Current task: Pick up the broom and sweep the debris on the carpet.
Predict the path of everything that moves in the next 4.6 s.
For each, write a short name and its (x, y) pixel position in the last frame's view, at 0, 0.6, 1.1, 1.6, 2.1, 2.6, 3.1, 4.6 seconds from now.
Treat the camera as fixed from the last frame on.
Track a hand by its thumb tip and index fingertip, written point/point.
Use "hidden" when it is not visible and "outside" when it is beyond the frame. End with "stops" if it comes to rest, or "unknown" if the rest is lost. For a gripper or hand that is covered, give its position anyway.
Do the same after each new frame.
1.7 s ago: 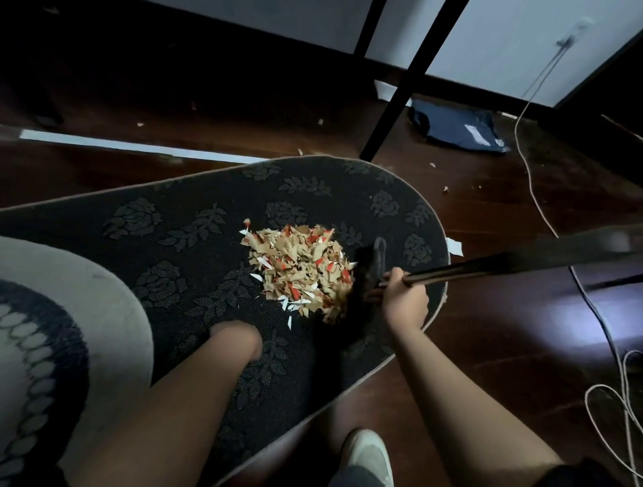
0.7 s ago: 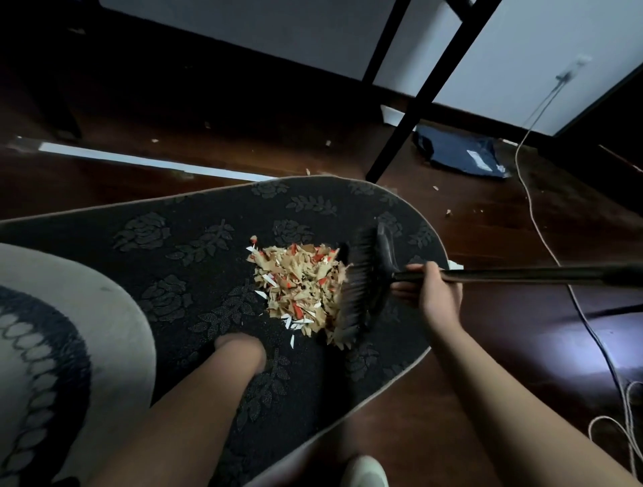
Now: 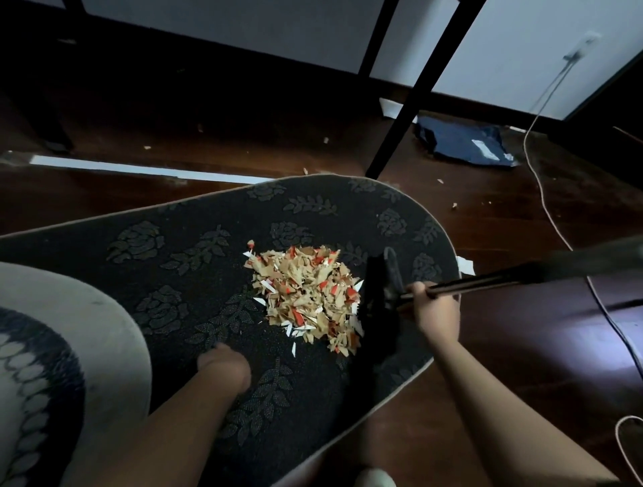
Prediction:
black broom with long handle: (464, 284) (474, 267) (442, 266) (464, 217) (344, 252) (389, 263) (393, 259) (496, 231)
left hand: (237, 371)/(231, 348) (239, 365)/(236, 347) (230, 374)/(228, 354) (233, 362)/(230, 345) (186, 362)/(182, 351) (190, 357)/(193, 342) (191, 358)/(193, 346) (227, 352)/(212, 343)
right hand: (415, 281)/(403, 296) (419, 266)/(403, 272) (391, 268)/(382, 279) (408, 220)/(387, 228) (281, 254)/(264, 262) (328, 256)/(310, 259) (333, 256)/(313, 264) (439, 248)/(410, 265)

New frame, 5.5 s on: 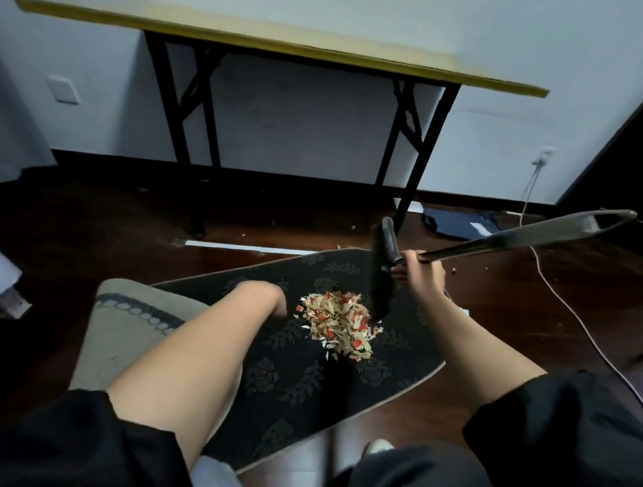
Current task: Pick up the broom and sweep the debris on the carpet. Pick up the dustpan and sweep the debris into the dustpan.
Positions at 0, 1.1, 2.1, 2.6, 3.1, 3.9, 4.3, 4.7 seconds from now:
black broom with long handle: (457, 251) (418, 293) (437, 294) (413, 294) (442, 264) (273, 213) (21, 306) outside
left hand: (278, 311)/(266, 302) (310, 359)/(302, 352) (310, 351)/(304, 342) (305, 352)/(293, 349) (311, 313)/(299, 310) (40, 355)/(30, 348) outside outside
right hand: (404, 256)/(393, 262) (395, 297)/(393, 306) (405, 297)/(399, 307) (393, 297)/(390, 309) (408, 274)/(399, 287) (224, 244)/(217, 267) outside outside

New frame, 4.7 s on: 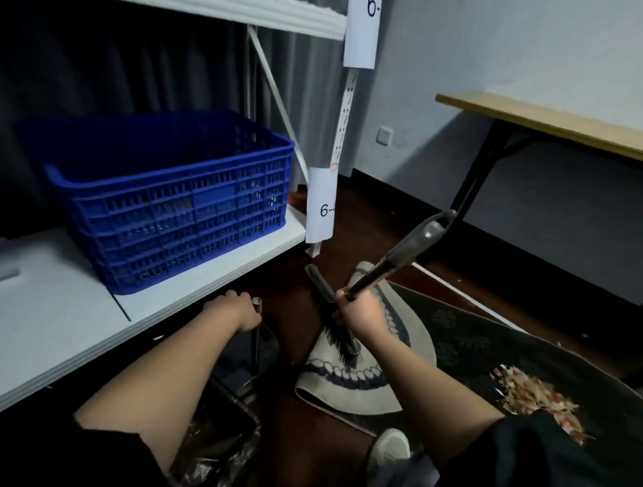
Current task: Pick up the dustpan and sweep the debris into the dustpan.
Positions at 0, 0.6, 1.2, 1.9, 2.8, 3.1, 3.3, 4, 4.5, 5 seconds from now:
black broom with long handle: (372, 278) (351, 294) (387, 269) (581, 265) outside outside outside outside outside outside
gray dustpan with metal handle: (246, 356) (253, 352) (270, 321) (436, 279) (509, 361) (503, 356) (491, 360) (478, 353) (483, 354) (495, 363)
left hand: (260, 309)/(242, 294) (262, 307)/(251, 320) (284, 273)/(280, 287) (439, 254)/(435, 257) (527, 324)/(521, 321) (513, 308)/(507, 311) (504, 322)/(491, 323) (482, 314)/(477, 317) (484, 318)/(476, 321) (495, 325)/(485, 328)
right hand: (338, 294)/(336, 307) (321, 307)/(322, 319) (354, 283)/(350, 293) (533, 270)/(519, 278) outside/(631, 381) (634, 382)/(623, 390) outside/(630, 396) outside outside/(642, 421) outside

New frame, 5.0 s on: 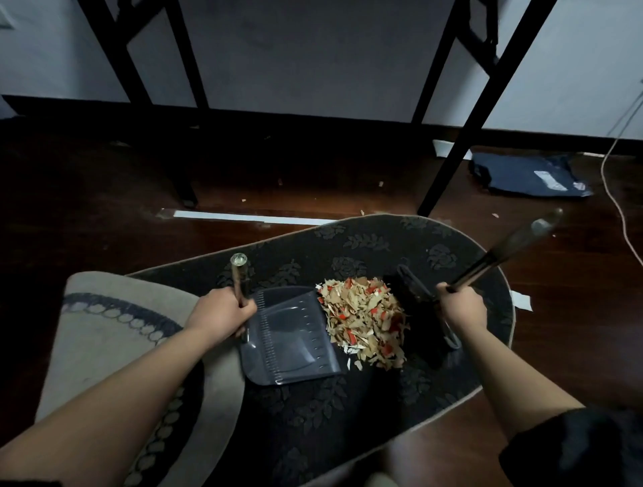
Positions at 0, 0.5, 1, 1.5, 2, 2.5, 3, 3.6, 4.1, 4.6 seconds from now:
black broom with long handle: (474, 273) (442, 275) (430, 290) (415, 293) (477, 299) (449, 326) (403, 314) (469, 314) (465, 348) (408, 351)
gray dustpan with metal handle: (286, 336) (287, 333) (286, 334) (284, 336) (284, 347) (283, 350) (286, 351) (287, 363) (292, 366) (286, 369)
pile of tan, red and white paper scraps: (363, 320) (363, 320) (356, 328) (343, 339) (339, 339) (327, 339) (309, 360) (302, 363) stops
left hand: (254, 299)/(242, 316) (255, 297)/(246, 315) (254, 297)/(244, 316) (253, 297)/(243, 317) (253, 311)/(247, 335) (254, 315)/(248, 337) (254, 315)/(249, 334) (253, 325)/(248, 346) (253, 331)/(247, 354) (254, 330)/(248, 349)
right hand: (442, 283)/(441, 295) (413, 281)/(415, 291) (393, 300)/(388, 294) (364, 298)/(356, 292) (432, 297)/(425, 305) (410, 325)/(405, 338) (358, 319)/(350, 315) (411, 312)/(403, 315) (424, 345)/(419, 355) (360, 355)/(352, 361)

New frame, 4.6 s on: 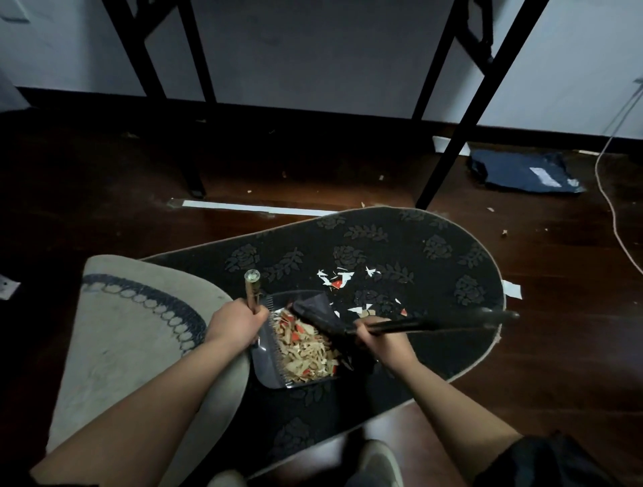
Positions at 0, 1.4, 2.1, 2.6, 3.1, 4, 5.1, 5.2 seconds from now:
black broom with long handle: (402, 325) (431, 313) (429, 313) (434, 306) (434, 301) (421, 307) (426, 302) (432, 302)
gray dustpan with metal handle: (291, 339) (293, 327) (294, 327) (295, 329) (294, 327) (287, 326) stops
left hand: (262, 305)/(257, 321) (262, 303)/(252, 318) (256, 310)/(251, 329) (259, 314)/(251, 325) (257, 318)/(250, 331) (249, 320)/(241, 332) stops
right hand: (358, 329)/(351, 334) (388, 309)/(382, 320) (386, 308)/(378, 318) (396, 302)/(387, 310) (393, 294)/(385, 303) (377, 302)/(369, 304) (387, 293)/(379, 297) (393, 293)/(385, 297)

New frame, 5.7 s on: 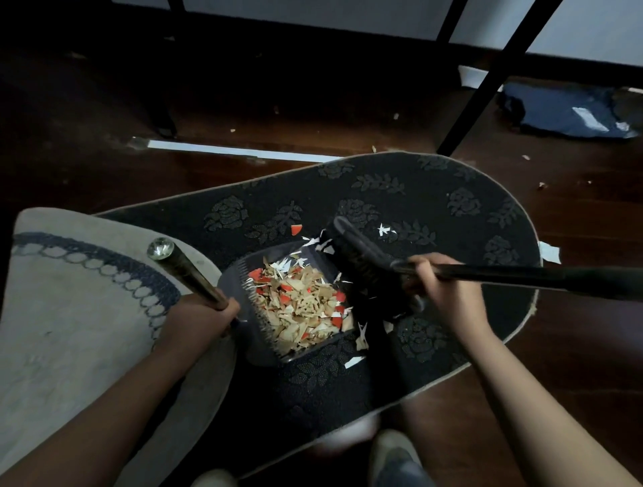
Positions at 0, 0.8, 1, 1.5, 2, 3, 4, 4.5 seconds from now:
black broom with long handle: (477, 273) (447, 278) (449, 276) (477, 228) (452, 240) (439, 236) (415, 251) (441, 232)
gray dustpan with metal handle: (285, 303) (281, 304) (280, 304) (247, 289) (254, 270) stops
pile of tan, red and white paper scraps: (299, 306) (299, 306) (299, 306) (259, 286) (269, 268) stops
left hand: (231, 297)/(224, 314) (232, 298)/(220, 317) (231, 298)/(219, 317) (193, 279)/(182, 297) (206, 255)/(200, 275) (205, 257)/(199, 275) stops
right hand: (419, 261)/(406, 265) (382, 267)/(374, 269) (385, 274)/(372, 277) (431, 219)/(421, 227) (398, 236)/(391, 243) (381, 238)/(367, 237) (361, 244)/(350, 245) (383, 235)/(371, 236)

